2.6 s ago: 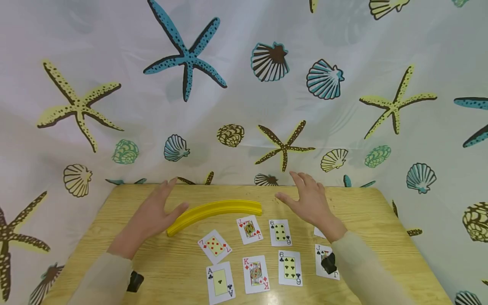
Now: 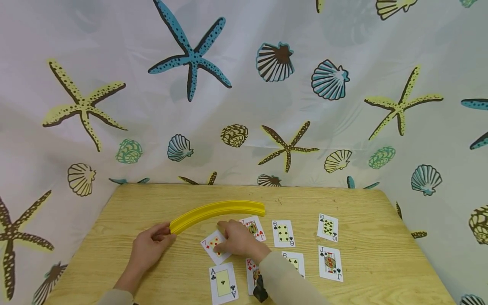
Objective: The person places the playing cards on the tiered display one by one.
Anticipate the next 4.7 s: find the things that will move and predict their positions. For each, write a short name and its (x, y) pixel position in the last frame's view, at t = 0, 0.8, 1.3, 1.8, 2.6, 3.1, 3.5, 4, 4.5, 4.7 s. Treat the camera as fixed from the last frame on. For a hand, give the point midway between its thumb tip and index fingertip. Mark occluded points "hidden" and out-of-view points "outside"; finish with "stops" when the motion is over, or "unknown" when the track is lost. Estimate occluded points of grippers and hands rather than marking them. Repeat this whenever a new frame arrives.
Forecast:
seven of diamonds card: (217, 247) (217, 246) (217, 246) (218, 246) (215, 237) (210, 228) (203, 223) (194, 218) (189, 212) (189, 210)
right hand: (206, 227) (206, 231) (207, 229) (208, 227) (206, 214) (202, 209) (197, 205) (191, 201) (187, 196) (186, 195)

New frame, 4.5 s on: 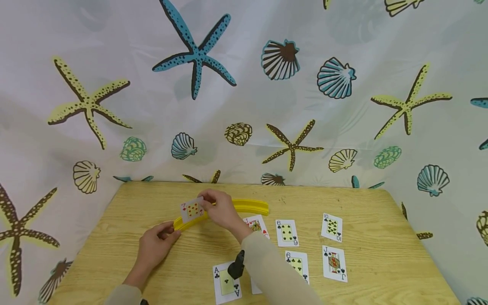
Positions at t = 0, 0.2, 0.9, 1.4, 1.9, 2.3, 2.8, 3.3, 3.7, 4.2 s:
seven of diamonds card: (193, 210) (193, 208) (187, 206) stops
right hand: (191, 194) (190, 193) (186, 192) (182, 193) (182, 195) (183, 194) (183, 194) (188, 191) (197, 201) (205, 217)

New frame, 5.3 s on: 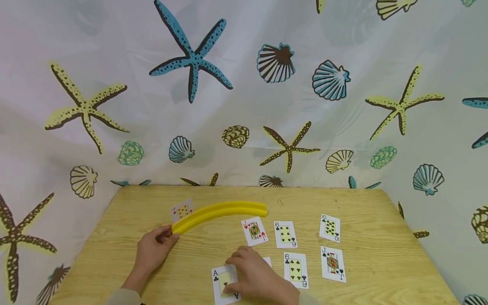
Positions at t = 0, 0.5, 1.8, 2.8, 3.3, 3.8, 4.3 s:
ace of clubs card: (226, 284) (226, 284) (224, 282) (223, 281) (220, 270) (218, 255) (212, 243)
right hand: (214, 264) (217, 267) (218, 266) (218, 256) (217, 243) (215, 233) (209, 223)

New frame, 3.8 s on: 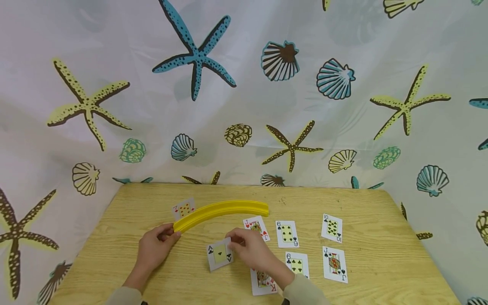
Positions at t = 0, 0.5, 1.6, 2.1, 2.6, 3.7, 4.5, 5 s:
ace of clubs card: (220, 254) (214, 241) (200, 223) (194, 220) (192, 219) (188, 218) stops
right hand: (216, 232) (211, 221) (198, 208) (193, 204) (190, 203) stops

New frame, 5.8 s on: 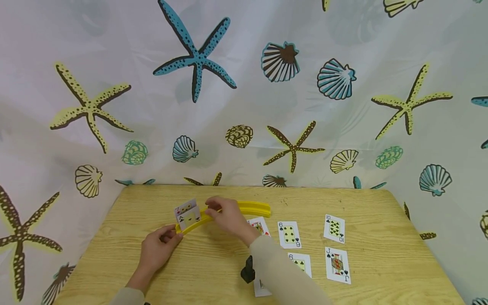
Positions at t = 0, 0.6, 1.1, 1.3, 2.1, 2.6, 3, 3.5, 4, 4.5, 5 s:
jack of hearts card: (258, 229) (258, 229) (258, 229) (258, 229) (258, 231) (254, 234) (254, 234) (253, 234) (252, 231) (246, 228) (241, 220)
right hand: (197, 201) (215, 202) (231, 205) (236, 206) (244, 214) (241, 217) (242, 218) (241, 217) (241, 212) (237, 207) (232, 206)

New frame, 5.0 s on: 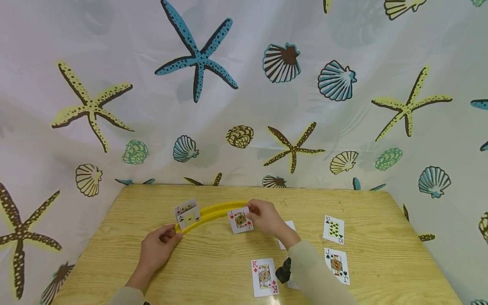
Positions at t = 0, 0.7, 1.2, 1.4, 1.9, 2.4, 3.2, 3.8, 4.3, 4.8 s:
jack of hearts card: (241, 220) (233, 213) (228, 205) (225, 203) (220, 201) (217, 200) stops
right hand: (232, 207) (226, 199) (221, 194) (219, 192) (215, 191) (212, 190) stops

